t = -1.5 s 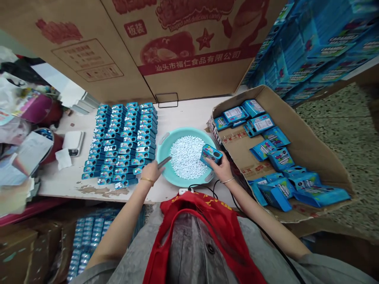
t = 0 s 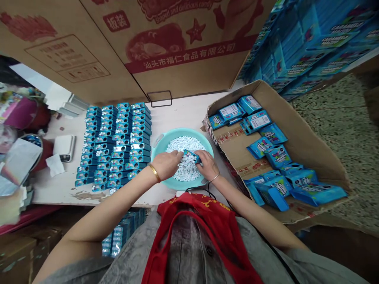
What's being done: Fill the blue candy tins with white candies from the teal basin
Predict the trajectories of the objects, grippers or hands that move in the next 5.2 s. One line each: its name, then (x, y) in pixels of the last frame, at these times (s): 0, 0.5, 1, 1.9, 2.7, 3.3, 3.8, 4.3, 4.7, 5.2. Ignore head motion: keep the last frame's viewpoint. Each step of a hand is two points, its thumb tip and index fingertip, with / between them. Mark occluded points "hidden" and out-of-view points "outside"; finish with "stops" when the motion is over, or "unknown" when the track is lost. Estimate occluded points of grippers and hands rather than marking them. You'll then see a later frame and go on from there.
metal scoop: (181, 157) (176, 148) (190, 165) (177, 146) (184, 160) (191, 156) (171, 167) (136, 175) (170, 160) (175, 161)
blue candy tin: (192, 157) (198, 152) (205, 148) (200, 150) (200, 150) (195, 156) (176, 173) (134, 179) stops
blue candy tin: (273, 196) (273, 196) (273, 196) (273, 196) (273, 196) (273, 196) (277, 183) (282, 170) (230, 167) (217, 163)
left hand: (177, 165)/(182, 160) (170, 154)/(174, 152) (186, 171)/(189, 166) (170, 151)/(173, 149) (178, 167)/(182, 161) (182, 161)/(188, 158) (170, 180)/(167, 173) (135, 185)/(133, 178) (164, 168)/(166, 163) (181, 171)/(189, 166)
right hand: (198, 163)/(192, 154) (201, 158)/(200, 150) (203, 154)/(206, 146) (200, 156)/(202, 147) (202, 156)/(202, 148) (197, 161)/(195, 153) (237, 174)/(244, 163) (277, 178)/(286, 169) (235, 170)/(228, 161) (219, 166)/(220, 158)

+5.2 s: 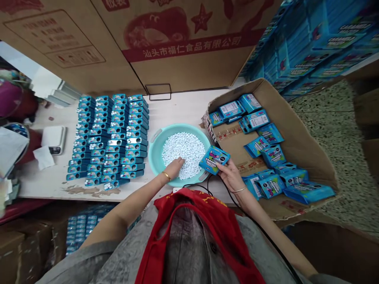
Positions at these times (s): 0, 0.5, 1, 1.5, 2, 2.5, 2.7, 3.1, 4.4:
metal scoop: (173, 157) (180, 159) (185, 153) (179, 147) (187, 163) (186, 153) (186, 151) (182, 148) (175, 139)
blue candy tin: (214, 160) (206, 150) (193, 156) (200, 148) (203, 146) (192, 153) (193, 153) (198, 147) (191, 155)
left hand: (178, 167)/(186, 163) (173, 167)/(177, 159) (179, 160)/(186, 154) (171, 153)/(177, 150) (182, 169)/(186, 162) (176, 159)/(183, 156) (178, 159)/(183, 157) (173, 155)/(179, 153) (168, 147)/(172, 143)
right hand: (217, 164)/(218, 156) (207, 159)/(210, 150) (198, 162)/(194, 154) (203, 156)/(205, 149) (205, 154)/(209, 146) (198, 160)/(194, 151) (199, 159)/(195, 151) (201, 155)/(202, 147) (195, 160)/(195, 153)

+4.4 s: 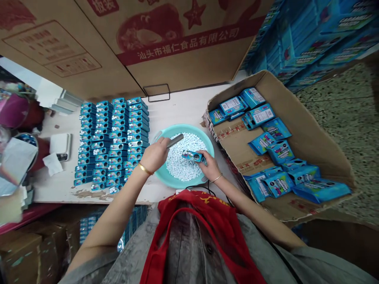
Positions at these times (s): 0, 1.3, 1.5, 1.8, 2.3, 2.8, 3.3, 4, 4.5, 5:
metal scoop: (175, 140) (188, 153) (189, 152) (179, 160) (182, 160) (177, 167) (131, 183) (171, 163) (180, 161) (189, 160)
blue candy tin: (192, 156) (193, 153) (194, 154) (195, 150) (195, 151) (181, 172) (134, 190) (138, 184) stops
blue candy tin: (279, 185) (279, 185) (279, 185) (279, 185) (279, 185) (279, 185) (274, 175) (266, 160) (221, 172) (214, 162)
left hand: (169, 149)/(173, 145) (178, 160)/(185, 154) (178, 156)/(183, 154) (173, 165)/(176, 163) (176, 168)/(179, 163) (174, 181)/(174, 164) (134, 192)/(132, 186) (163, 171)/(165, 163) (184, 163)/(191, 155) (183, 168)/(186, 160)
right hand: (197, 160)/(196, 153) (201, 159)/(195, 150) (200, 159)/(196, 151) (199, 156)/(197, 149) (199, 157)/(198, 149) (184, 175)/(181, 167) (230, 153)/(231, 148) (258, 165)/(274, 152) (223, 167)/(217, 164) (216, 164)/(221, 156)

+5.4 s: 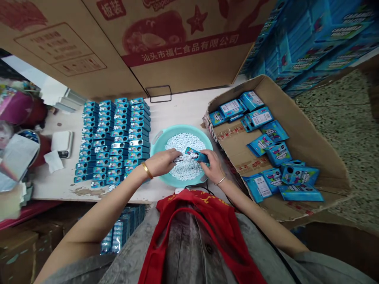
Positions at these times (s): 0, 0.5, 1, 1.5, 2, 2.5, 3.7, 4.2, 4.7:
metal scoop: (185, 157) (177, 142) (181, 150) (186, 159) (190, 151) (184, 149) (186, 148) (189, 156) (191, 162)
blue candy tin: (197, 155) (199, 152) (206, 145) (201, 146) (196, 154) (200, 148) (195, 153) (201, 145) (203, 144)
left hand: (175, 164)/(182, 157) (168, 149)/(173, 147) (182, 168)/(189, 164) (175, 169)/(181, 161) (183, 157)/(187, 157) (177, 156)/(183, 154) (176, 152)/(179, 151) (179, 159)/(184, 157) (184, 170)/(188, 163)
right hand: (201, 161)/(199, 154) (202, 158)/(203, 151) (205, 152)/(213, 145) (204, 153)/(206, 145) (199, 159)/(195, 151) (201, 154)/(203, 146) (198, 157)/(196, 149) (201, 151)/(205, 143) (202, 151)/(207, 142)

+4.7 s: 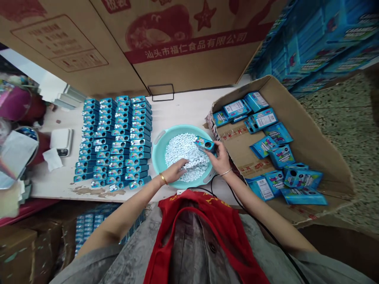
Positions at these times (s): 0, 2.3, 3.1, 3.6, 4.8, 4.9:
metal scoop: (194, 163) (183, 141) (190, 160) (187, 154) (192, 164) (192, 161)
blue candy tin: (205, 144) (158, 103) stops
blue candy tin: (282, 157) (255, 147) (215, 159) (196, 153) hidden hidden
left hand: (186, 171)/(190, 164) (175, 143)/(179, 141) (183, 166)/(188, 159) (175, 157)/(181, 157) (187, 169)/(193, 162) (184, 168)/(190, 161)
right hand: (206, 152)/(211, 143) (257, 145)/(246, 142) (216, 158)/(218, 152) (201, 159)/(197, 151) unknown

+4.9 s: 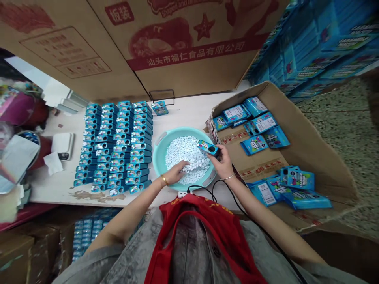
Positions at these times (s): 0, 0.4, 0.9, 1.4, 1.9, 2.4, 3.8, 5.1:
metal scoop: (193, 165) (189, 156) (179, 143) (183, 149) (188, 157) (197, 152) (188, 154) (163, 109)
blue candy tin: hidden (196, 154) (199, 153) (204, 147) (200, 148) (200, 154) (197, 150) (161, 115)
left hand: (185, 172)/(191, 165) (177, 161)/(187, 159) (171, 150)/(177, 146) (186, 173)/(194, 168) (179, 164)/(185, 158) (186, 155)/(192, 152) (177, 159)/(185, 156) (160, 118)/(160, 113)

